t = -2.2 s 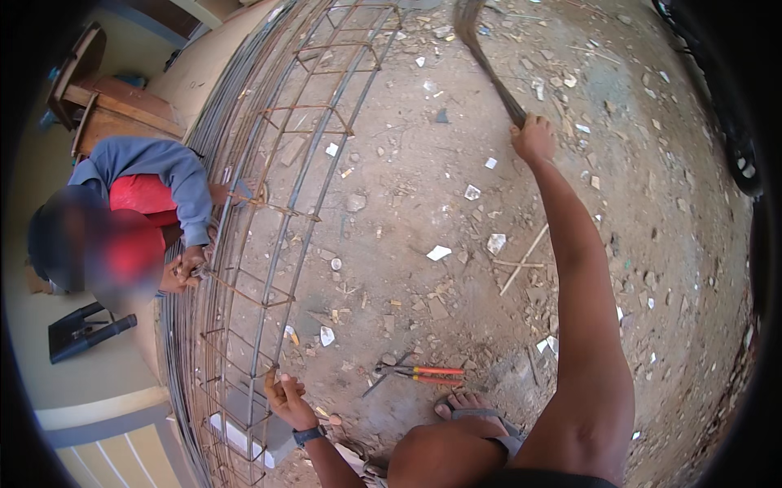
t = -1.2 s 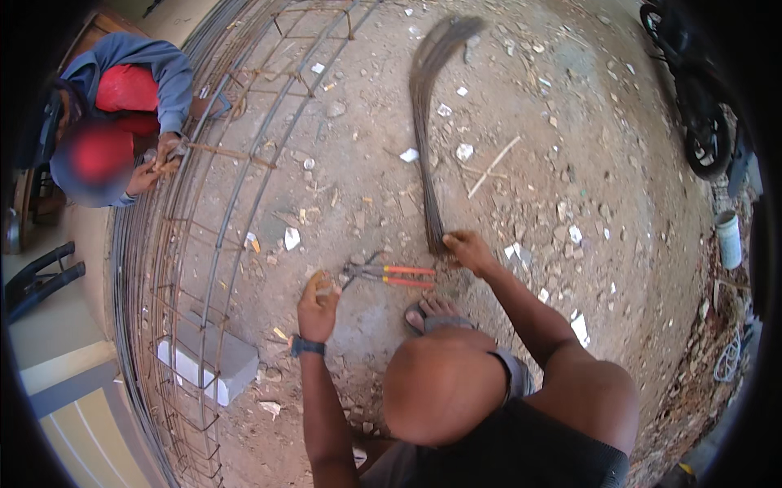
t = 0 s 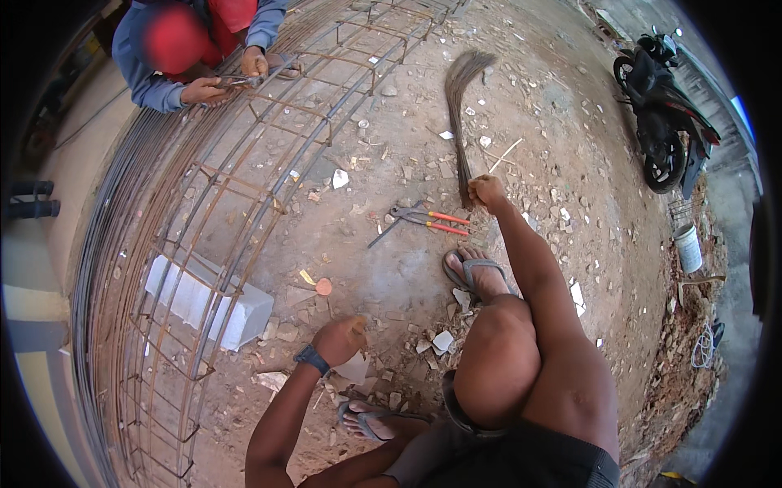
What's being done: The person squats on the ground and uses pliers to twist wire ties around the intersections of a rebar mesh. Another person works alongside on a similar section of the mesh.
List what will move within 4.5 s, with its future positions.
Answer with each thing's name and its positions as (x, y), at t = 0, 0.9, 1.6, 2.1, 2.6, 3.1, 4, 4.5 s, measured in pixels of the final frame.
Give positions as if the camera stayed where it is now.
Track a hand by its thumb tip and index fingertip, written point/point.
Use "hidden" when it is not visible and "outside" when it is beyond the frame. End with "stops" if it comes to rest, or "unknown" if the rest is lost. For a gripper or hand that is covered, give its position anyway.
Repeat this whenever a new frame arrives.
bundle of thin tie wire: (456, 120) (469, 135) stops
single strand of tie wire: hidden hidden hidden hidden hidden hidden (510, 223) (679, 185)
left hand: (364, 340)/(363, 321) (389, 309)/(387, 289) (384, 261)/(381, 237) (333, 336)/(327, 316) (406, 275)/(403, 255) (442, 271)/(441, 251) (498, 259)/(506, 234) (605, 220)/(588, 214)
right hand: (469, 181)/(470, 185) (540, 342)/(539, 345) (683, 304)/(681, 306) (483, 239)/(489, 250) (494, 254)/(496, 259) (637, 424)/(637, 424) (528, 247)/(525, 244) (740, 168)/(713, 123)

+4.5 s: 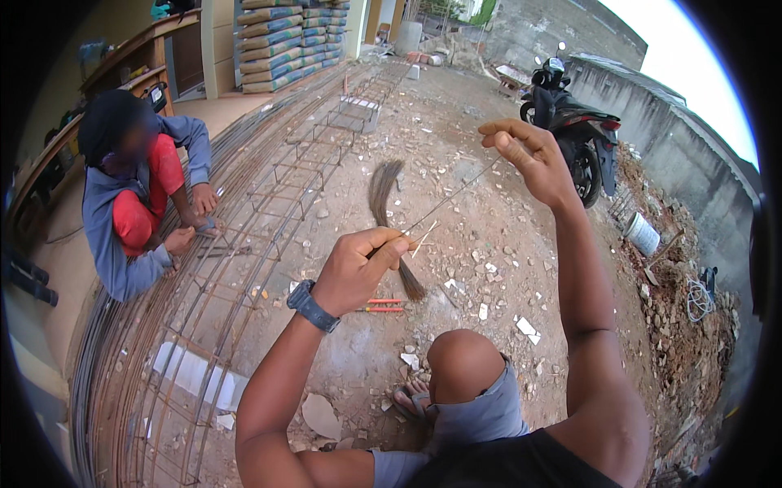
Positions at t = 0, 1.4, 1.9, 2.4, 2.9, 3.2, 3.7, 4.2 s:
single strand of tie wire: (452, 195) (387, 228) (389, 222) (374, 228) (362, 228) (358, 226) (385, 225) (378, 222)
left hand: (404, 244)/(407, 247) (382, 235)/(386, 247) (383, 233)/(378, 223) (361, 231)/(367, 229) (357, 238)/(363, 244) (357, 240)/(363, 249) (376, 238)/(377, 229) (370, 234)/(370, 225)
right hand: (492, 145)/(479, 134) (412, 243)/(378, 214) (408, 228)/(408, 214) (397, 264)/(351, 169) (403, 232)/(368, 223) (405, 238)/(366, 222) (394, 224)/(398, 222) (402, 233)/(400, 210)

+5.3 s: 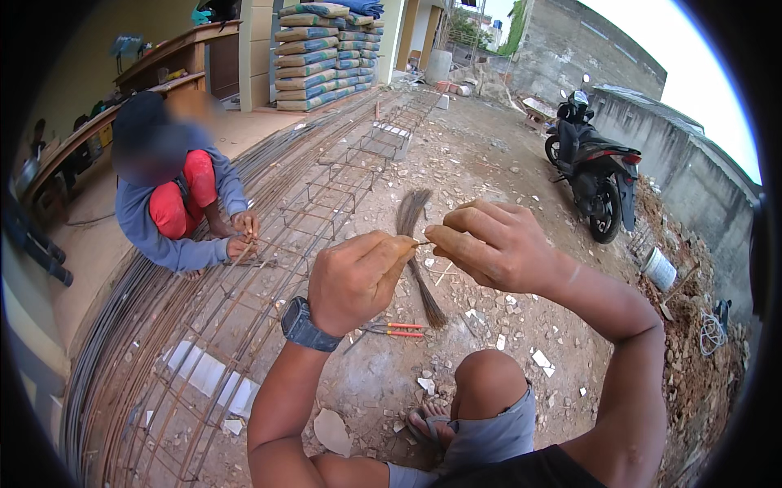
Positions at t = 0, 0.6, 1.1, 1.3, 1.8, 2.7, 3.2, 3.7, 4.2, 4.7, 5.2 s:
single strand of tie wire: (422, 244) (309, 171) hidden hidden outside outside outside outside outside outside outside
left hand: (408, 254)/(407, 243) (300, 210)/(302, 210) unknown
right hand: (451, 255)/(440, 233) (320, 151)/(312, 134) unknown

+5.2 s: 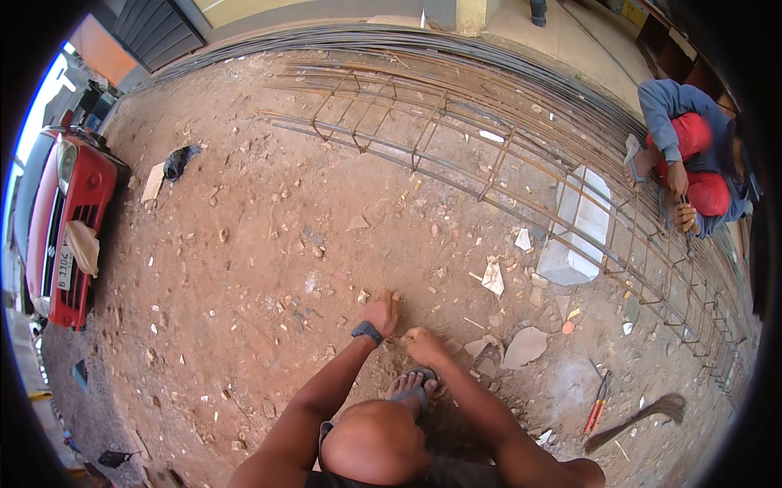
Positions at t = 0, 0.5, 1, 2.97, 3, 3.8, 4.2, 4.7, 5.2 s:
single strand of tie wire: (400, 323) (418, 305) (415, 317) (388, 323) (390, 317) (396, 326) (411, 331) (436, 307) (437, 303)
left hand: (394, 296)/(388, 300) (398, 293)/(392, 298) (402, 291)/(396, 293) (360, 260)/(357, 262) (354, 259)/(351, 262) (342, 254)/(343, 256) (346, 255)/(346, 257) (335, 262)/(332, 261) (325, 239)/(322, 238)
right hand: (400, 337)/(401, 344) (418, 330)/(421, 334) (417, 345)/(418, 348) (449, 362)/(450, 367) (436, 366)/(434, 374) (469, 405)/(472, 400) (503, 412)/(498, 414) (551, 369)/(545, 376) (554, 374)/(548, 376)

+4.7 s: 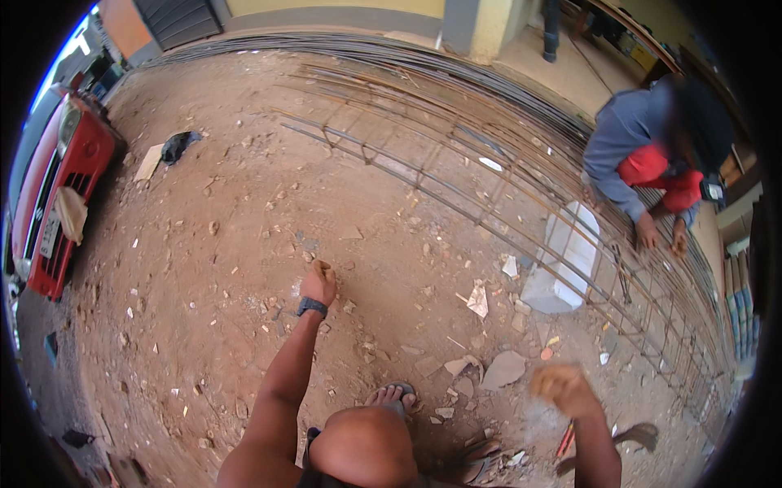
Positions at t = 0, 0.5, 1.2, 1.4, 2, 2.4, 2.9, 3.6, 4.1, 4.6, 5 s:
single strand of tie wire: (428, 323) (429, 320) (463, 296) (440, 325) (443, 318) (445, 315) (429, 307) (347, 330) (344, 326) (332, 330) (338, 316)
left hand: (329, 269)/(326, 267) (322, 244)/(319, 243) (346, 224)/(345, 235) (329, 227)/(329, 239) (316, 229)/(317, 235) (327, 233)/(325, 237) (285, 250)/(282, 253) (210, 268)/(210, 272) (204, 256)/(203, 261) (186, 269)/(186, 274) (186, 274)/(192, 282)
right hand: (537, 390)/(529, 396) (538, 396)/(531, 398) (585, 355)/(581, 362) (559, 405)/(558, 414) (530, 427)/(527, 429) (560, 385)/(556, 385) (565, 353)/(565, 358) (546, 366)/(550, 366) (555, 365)/(555, 372) (548, 335)/(556, 346) (544, 309)/(550, 315)

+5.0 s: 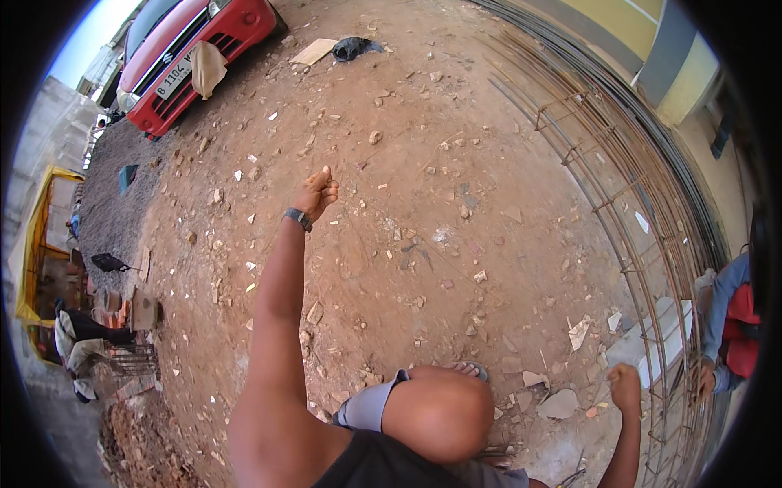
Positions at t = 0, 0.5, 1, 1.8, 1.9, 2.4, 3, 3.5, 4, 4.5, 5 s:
single strand of tie wire: (470, 281) (476, 280) (460, 290) (485, 304) (508, 315) (573, 453) (662, 487) (650, 378) (648, 376) (646, 378) (665, 378)
left hand: (326, 167)/(329, 178) (322, 179)/(319, 193) (301, 194)/(298, 203) (334, 187)/(334, 199) (351, 192)/(348, 205) (516, 284)/(503, 290) (664, 385)/(664, 369) (662, 381)/(657, 365) (661, 378)/(655, 368) (650, 376)/(651, 364) (650, 392)/(651, 385)
right hand: (615, 370)/(615, 378) (628, 359)/(624, 370) (625, 339)/(624, 358) (619, 366)/(615, 368) (631, 378)/(625, 378) unknown

